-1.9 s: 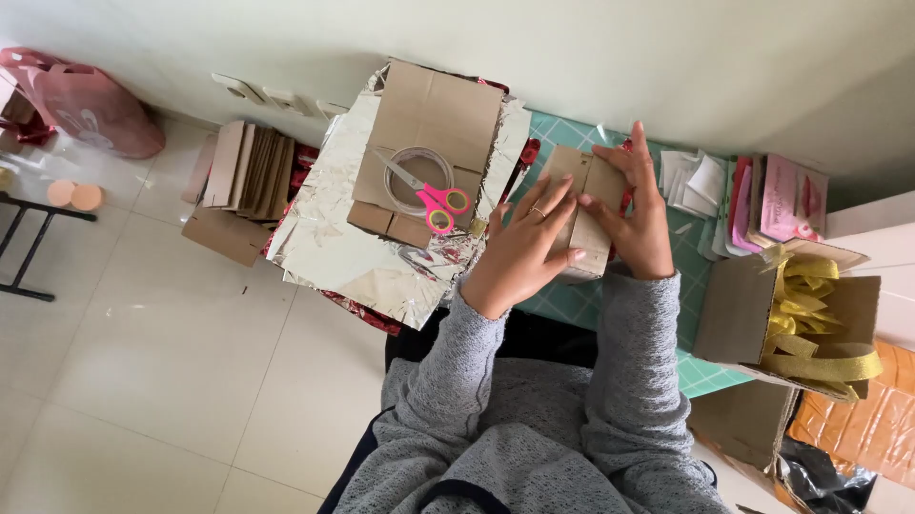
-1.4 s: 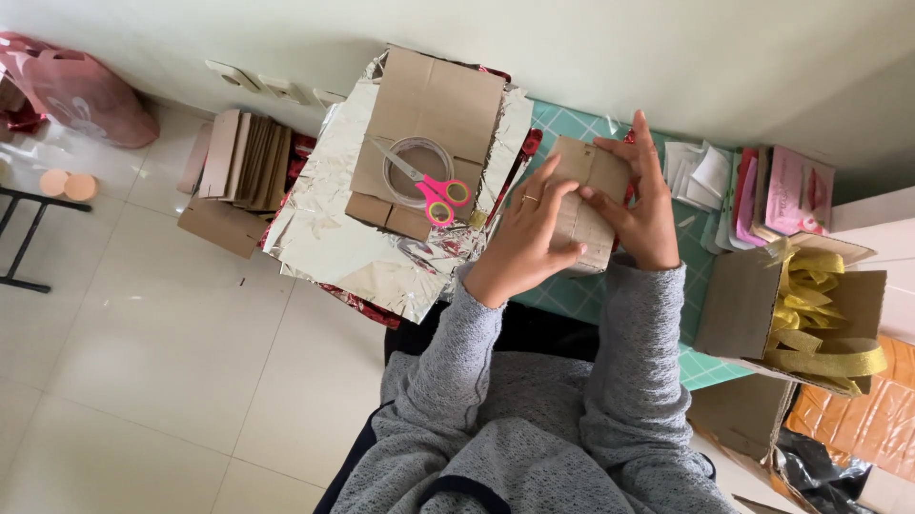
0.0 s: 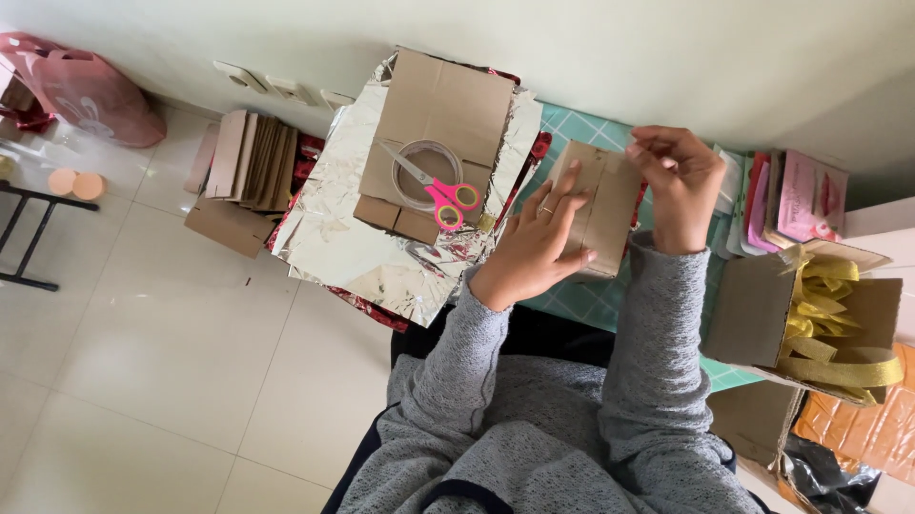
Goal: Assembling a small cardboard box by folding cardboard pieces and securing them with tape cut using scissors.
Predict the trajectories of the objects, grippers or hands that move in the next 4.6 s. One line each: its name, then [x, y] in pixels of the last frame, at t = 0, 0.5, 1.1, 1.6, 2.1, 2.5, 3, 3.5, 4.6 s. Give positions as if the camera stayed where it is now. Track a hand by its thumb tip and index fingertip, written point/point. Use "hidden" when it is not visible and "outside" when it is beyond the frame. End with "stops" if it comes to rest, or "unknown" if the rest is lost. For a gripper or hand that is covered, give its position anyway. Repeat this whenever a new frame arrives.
right hand: [624, 145]/[633, 129] [620, 147]/[629, 130] [618, 150]/[624, 135] [612, 151]/[622, 131] [603, 154]/[623, 128] [651, 144]/[637, 156] [620, 188]/[596, 160] [615, 209]/[606, 157] [613, 145]/[600, 152]

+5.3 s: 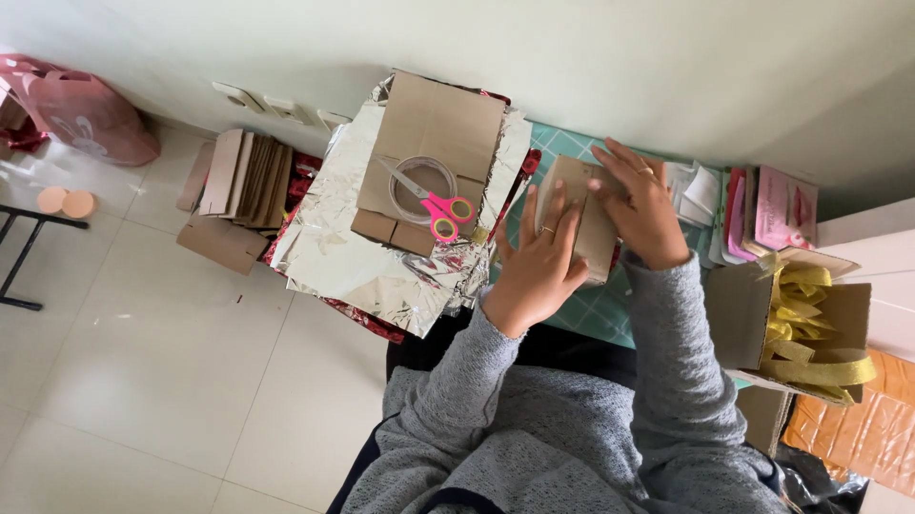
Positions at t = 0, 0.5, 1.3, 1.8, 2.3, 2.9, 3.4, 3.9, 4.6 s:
small cardboard box: [583, 214] [581, 204] [584, 179] [587, 174] [579, 181] [584, 176] stops
pink-handled scissors: [430, 204] [430, 204] [430, 204] [430, 204] [430, 204] [430, 201] [439, 199] [471, 206] [604, 212]
clear tape roll: [422, 188] [422, 188] [422, 188] [422, 188] [422, 188] [419, 189] [424, 184] [431, 190] [534, 210]
left hand: [583, 267]/[579, 206] [583, 263]/[560, 191] [582, 235]/[568, 169] [578, 247]/[564, 167] [495, 246]/[483, 162] [433, 236]/[362, 160] [438, 210]/[381, 167] [472, 221]/[425, 160] [565, 254]/[542, 172]
right hand: [591, 183]/[593, 149] [598, 198]/[604, 160] [593, 183]/[594, 150] [580, 215]/[590, 174] [550, 214]/[552, 177] [445, 229]/[447, 205] [448, 230]/[451, 199] [480, 247]/[471, 210] [548, 253]/[577, 209]

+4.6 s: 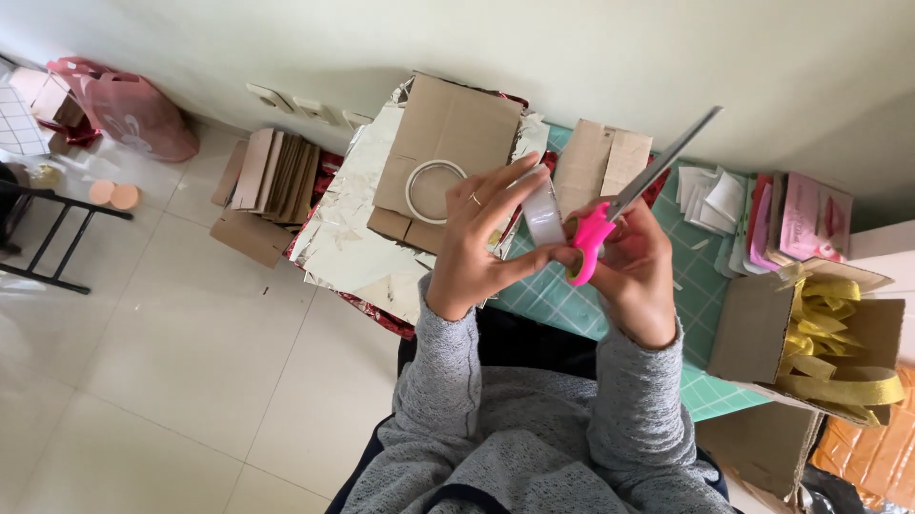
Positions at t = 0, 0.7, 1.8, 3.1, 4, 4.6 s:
pink-handled scissors: [609, 213] [640, 237] [670, 224] [633, 234] [623, 230] [624, 227]
clear tape roll: [540, 210] [580, 225] [570, 218] stops
left hand: [570, 254]/[547, 172] [595, 273]/[590, 195] [579, 267]/[578, 217] [573, 269]/[582, 211] [575, 269]/[592, 223] [572, 266]/[588, 217]
right hand: [553, 253]/[584, 209] [584, 265]/[620, 230] [608, 247]/[643, 209] [585, 243]/[622, 215] [598, 250]/[621, 214] [590, 243]/[622, 211]

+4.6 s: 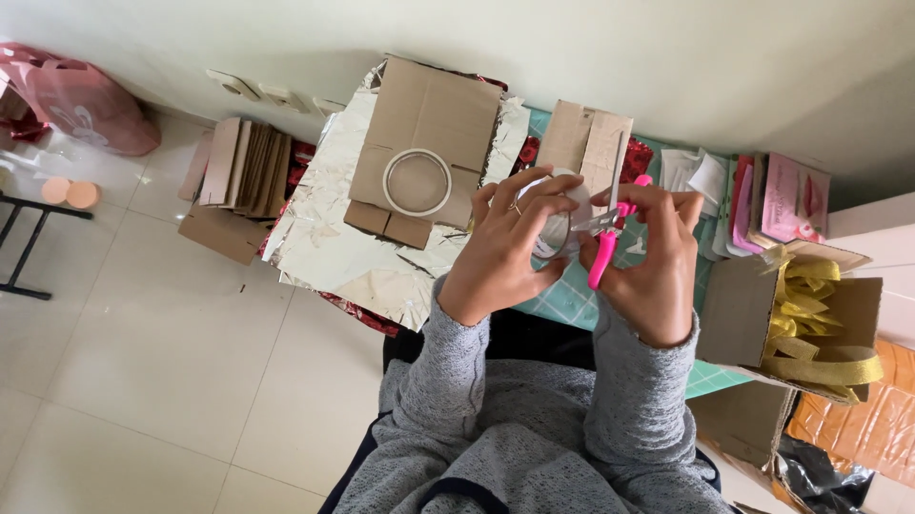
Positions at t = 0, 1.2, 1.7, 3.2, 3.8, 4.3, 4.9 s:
pink-handled scissors: [613, 218] [621, 221] [667, 220] [671, 212] [667, 228] [662, 227] [675, 253]
left hand: [559, 258]/[575, 208] [556, 261]/[575, 219] [559, 258]/[576, 215] [547, 248]/[587, 224] [551, 255]/[577, 219] [544, 253]/[578, 223] [565, 264]/[574, 216]
right hand: [578, 234]/[611, 201] [581, 236]/[610, 209] [595, 219]/[639, 200] [599, 211]/[635, 203] [582, 206]/[642, 204] [590, 206]/[630, 209] [569, 225]/[646, 221]

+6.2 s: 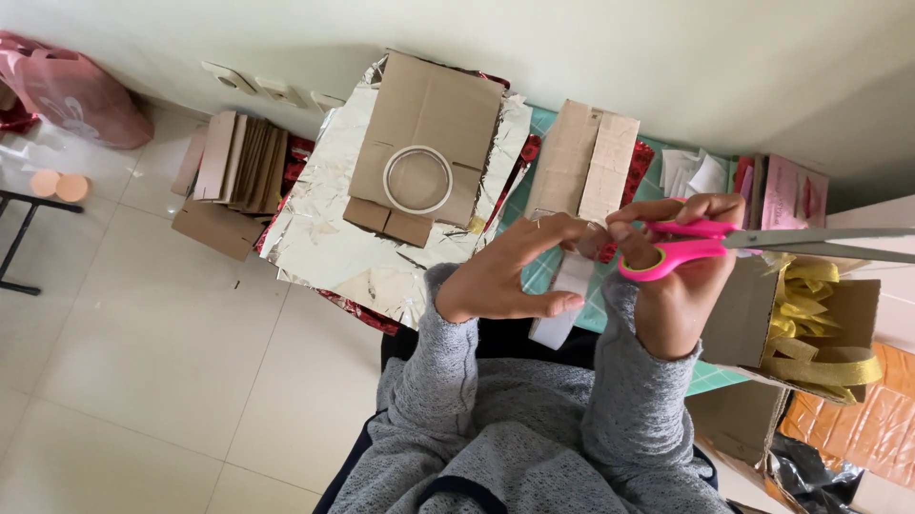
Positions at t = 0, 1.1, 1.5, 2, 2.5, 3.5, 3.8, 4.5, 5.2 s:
pink-handled scissors: [723, 241] [618, 281] [594, 290] [597, 286] [601, 286] [605, 282] [587, 247] [467, 175] [439, 179]
clear tape roll: [562, 301] [522, 284] [518, 292] [518, 305] [520, 306] [525, 276] [509, 220] [423, 178] [420, 179]
strip of clear tape: hidden hidden hidden hidden [530, 254] [504, 218] [426, 165] [348, 152] [374, 147]
left hand: [581, 300]/[608, 245] [535, 285]/[554, 213] [531, 294]/[554, 226] [531, 307]/[562, 243] [530, 309]/[564, 246] [526, 301]/[517, 181] [522, 265]/[449, 160] [451, 211]/[365, 153] [432, 209]/[370, 139]
right hand: [613, 225]/[676, 225] [597, 343]/[598, 276] [599, 360]/[582, 314] [612, 345]/[583, 305] [612, 328]/[612, 318] [584, 364]/[579, 298] [523, 284]/[561, 250] [468, 209]/[485, 192] [460, 205]/[463, 191]

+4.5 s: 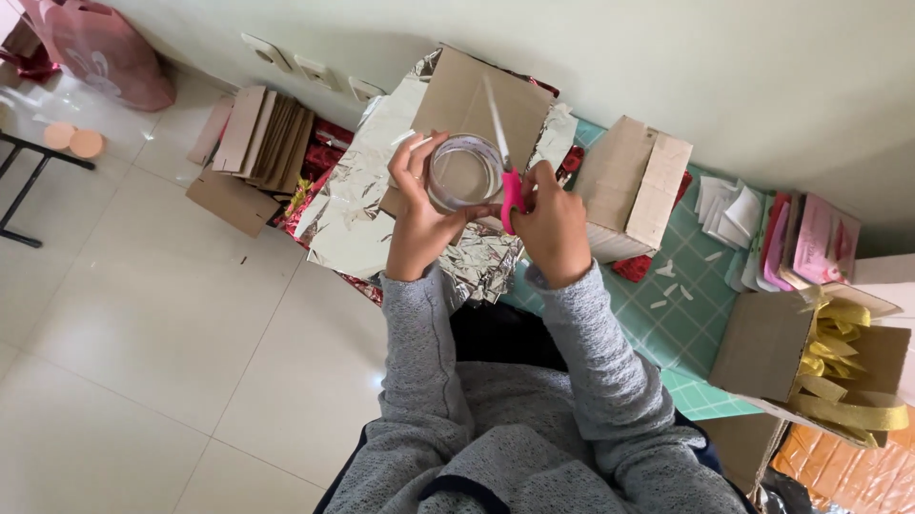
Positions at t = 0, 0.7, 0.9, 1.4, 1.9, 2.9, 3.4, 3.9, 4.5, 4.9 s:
pink-handled scissors: [510, 176] [476, 176] stops
strip of clear tape: [405, 138] [424, 136] [432, 134] [535, 155] [613, 224] [663, 236] [637, 230] [630, 227] stops
left hand: [498, 209]/[422, 141] [471, 205]/[424, 128] [466, 211]/[435, 132] [514, 215]/[531, 162] [588, 260]/[622, 236] [654, 247]/[659, 237] [624, 243]/[625, 244] [621, 243]/[621, 245] [615, 247]/[618, 248] [610, 248]/[613, 250]
right hand: [507, 209]/[526, 194] [494, 205]/[499, 190] [496, 202]/[498, 193] [565, 138]/[550, 133] [622, 223]/[624, 211] [666, 218]/[670, 212] [641, 209]/[647, 208] [638, 212]/[643, 209] stops

